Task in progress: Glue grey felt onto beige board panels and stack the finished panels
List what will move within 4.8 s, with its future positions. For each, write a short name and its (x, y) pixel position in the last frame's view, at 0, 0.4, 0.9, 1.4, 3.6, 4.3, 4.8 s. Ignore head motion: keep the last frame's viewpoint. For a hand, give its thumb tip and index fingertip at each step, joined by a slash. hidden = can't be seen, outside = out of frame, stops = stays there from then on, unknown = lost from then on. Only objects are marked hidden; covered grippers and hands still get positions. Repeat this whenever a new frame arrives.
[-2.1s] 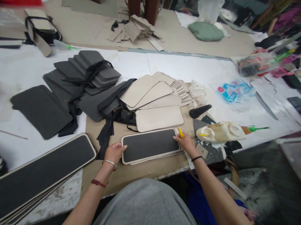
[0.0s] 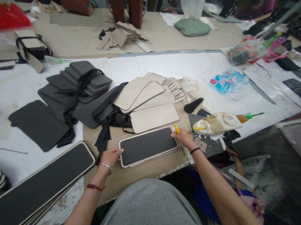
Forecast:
grey felt panel with beige border: (148, 146) (149, 146) (110, 161) (58, 185) (34, 191) (11, 199) (40, 184)
yellow-handled glue brush: (177, 130) (179, 130) (156, 131) hidden (87, 142) (82, 144) (152, 135)
left hand: (125, 149)/(121, 153) (124, 149)/(119, 153) (81, 166)/(75, 174) (4, 215)/outside outside unknown
right hand: (172, 135)/(175, 136) (173, 135)/(177, 136) (146, 136)/(153, 137) unknown

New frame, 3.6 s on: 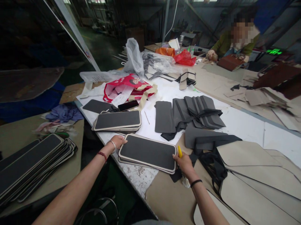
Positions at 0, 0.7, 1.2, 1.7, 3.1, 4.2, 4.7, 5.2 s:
grey felt panel with beige border: (147, 153) (162, 159) (192, 180) stops
yellow-handled glue brush: (180, 154) (190, 160) outside outside outside outside outside outside
right hand: (174, 155)/(176, 158) (187, 158)/(186, 161) outside outside outside outside outside outside

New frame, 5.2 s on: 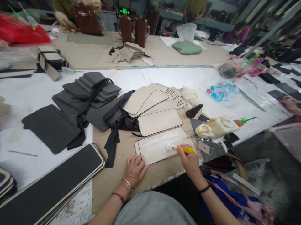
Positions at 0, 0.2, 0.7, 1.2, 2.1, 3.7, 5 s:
yellow-handled glue brush: (181, 149) (168, 153) (192, 150) (217, 152) (211, 122) (211, 137) (170, 153)
right hand: (176, 147)/(176, 148) (171, 149)/(169, 150) (190, 150)/(187, 148) (214, 148)/(210, 148) (208, 121)/(208, 122) (215, 138)/(209, 136) (169, 149)/(170, 151)

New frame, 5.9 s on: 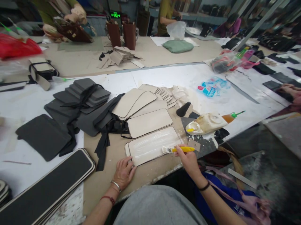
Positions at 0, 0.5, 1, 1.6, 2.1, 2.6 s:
yellow-handled glue brush: (179, 149) (191, 140) (154, 147) (179, 136) (183, 139) (173, 142)
right hand: (177, 146)/(176, 147) (188, 137)/(187, 138) (151, 144)/(152, 146) (175, 134)/(176, 135) (180, 138)/(179, 138) (170, 140)/(168, 142)

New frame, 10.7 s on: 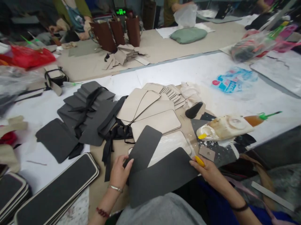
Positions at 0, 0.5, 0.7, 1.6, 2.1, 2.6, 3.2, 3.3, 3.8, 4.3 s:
yellow-handled glue brush: (200, 162) (197, 161) (201, 144) (159, 126) (190, 148) (192, 144) stops
grey felt piece: (142, 150) (144, 148) (143, 142) (138, 156) (154, 159) (160, 153) (162, 151) (162, 151) (161, 151) (160, 152)
grey felt piece: (162, 176) (159, 172) (158, 157) (130, 119) stops
left hand: (133, 159)/(130, 158) (135, 154)/(132, 149) (131, 153)/(130, 149) (118, 168)/(118, 171) (127, 162)/(128, 164) (136, 151)/(134, 157) (136, 151)/(135, 157) (135, 151)/(135, 157) (135, 151)/(135, 155) (135, 150)/(134, 154)
right hand: (191, 161)/(192, 165) (186, 162)/(188, 167) (181, 146)/(185, 151) (156, 129)/(158, 130) (182, 147)/(185, 150) (187, 144)/(188, 147) stops

